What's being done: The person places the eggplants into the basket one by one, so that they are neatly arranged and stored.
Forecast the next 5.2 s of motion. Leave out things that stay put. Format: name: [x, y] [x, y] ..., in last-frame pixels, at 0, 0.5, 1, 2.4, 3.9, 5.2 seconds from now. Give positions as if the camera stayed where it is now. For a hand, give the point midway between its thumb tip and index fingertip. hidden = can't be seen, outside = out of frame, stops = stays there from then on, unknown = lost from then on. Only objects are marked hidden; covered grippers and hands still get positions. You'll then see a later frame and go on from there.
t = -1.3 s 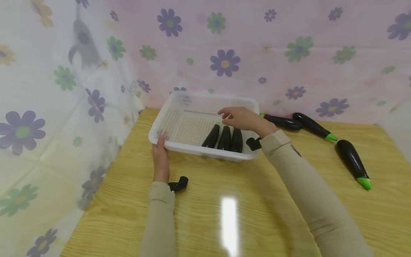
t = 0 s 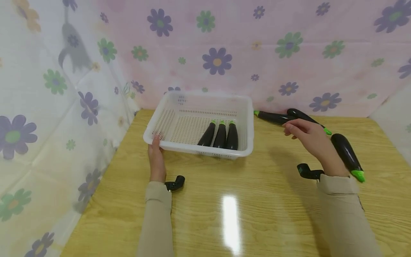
dark eggplant with green stem: [347, 154] [347, 154] [347, 154] [317, 146] [316, 134] [305, 134]
right hand: [290, 127] [316, 131] [339, 128] [325, 143] [337, 129] [313, 130]

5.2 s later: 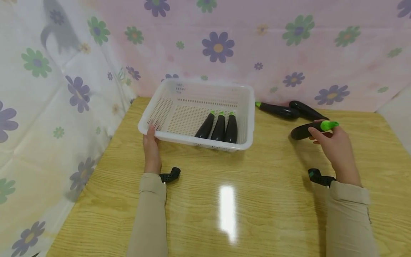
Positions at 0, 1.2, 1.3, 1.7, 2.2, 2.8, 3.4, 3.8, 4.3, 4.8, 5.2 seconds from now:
dark eggplant with green stem: [311, 130] [307, 127] [306, 126] [308, 126] [313, 121] [317, 111] [301, 105] [283, 103] [264, 103] [247, 105] [246, 104]
right hand: [318, 125] [304, 131] [302, 132] [301, 133] [306, 126] [311, 116] [295, 107] [281, 104] [271, 104] [260, 100] [259, 98]

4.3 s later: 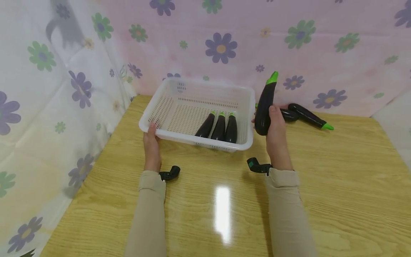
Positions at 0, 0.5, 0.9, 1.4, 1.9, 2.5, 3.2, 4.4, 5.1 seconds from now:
dark eggplant with green stem: [265, 104] [248, 106] [246, 105] [238, 102] [222, 100] [203, 104] [192, 108] [194, 116] [194, 121]
right hand: [272, 106] [261, 101] [261, 100] [245, 99] [228, 98] [205, 102] [193, 106] [193, 119] [195, 121]

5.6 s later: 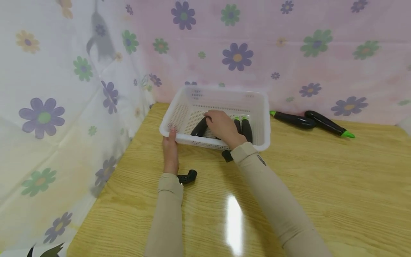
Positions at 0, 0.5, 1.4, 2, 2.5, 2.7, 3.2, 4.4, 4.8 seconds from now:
dark eggplant with green stem: [294, 120] [294, 120] [294, 120] [294, 120] [294, 120] [294, 120] [294, 120] [287, 124] [282, 128]
right hand: [209, 118] [220, 117] [244, 122] [267, 117] [280, 116] [288, 115] [310, 116] [304, 123] [295, 126]

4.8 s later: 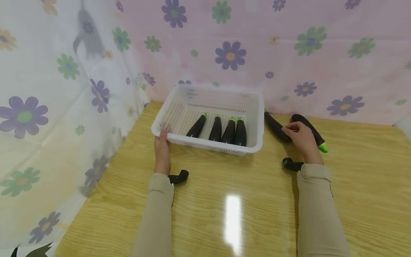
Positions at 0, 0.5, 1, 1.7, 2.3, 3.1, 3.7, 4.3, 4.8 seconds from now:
dark eggplant with green stem: [276, 128] [274, 129] [278, 124] [292, 110] [281, 102] [261, 105] [241, 110] [220, 108] [215, 105]
right hand: [290, 126] [282, 133] [287, 127] [296, 113] [283, 103] [264, 101] [248, 106] [233, 102] [228, 100]

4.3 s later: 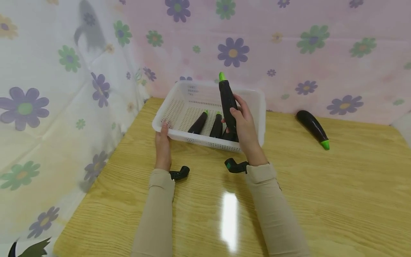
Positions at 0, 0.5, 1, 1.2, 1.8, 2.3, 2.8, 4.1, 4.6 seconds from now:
dark eggplant with green stem: [228, 104] [223, 100] [224, 100] [222, 101] [218, 103] [215, 110] [212, 113] [206, 116] [207, 121]
right hand: [237, 99] [232, 97] [234, 97] [232, 98] [223, 102] [218, 108] [211, 112] [206, 120] [207, 123]

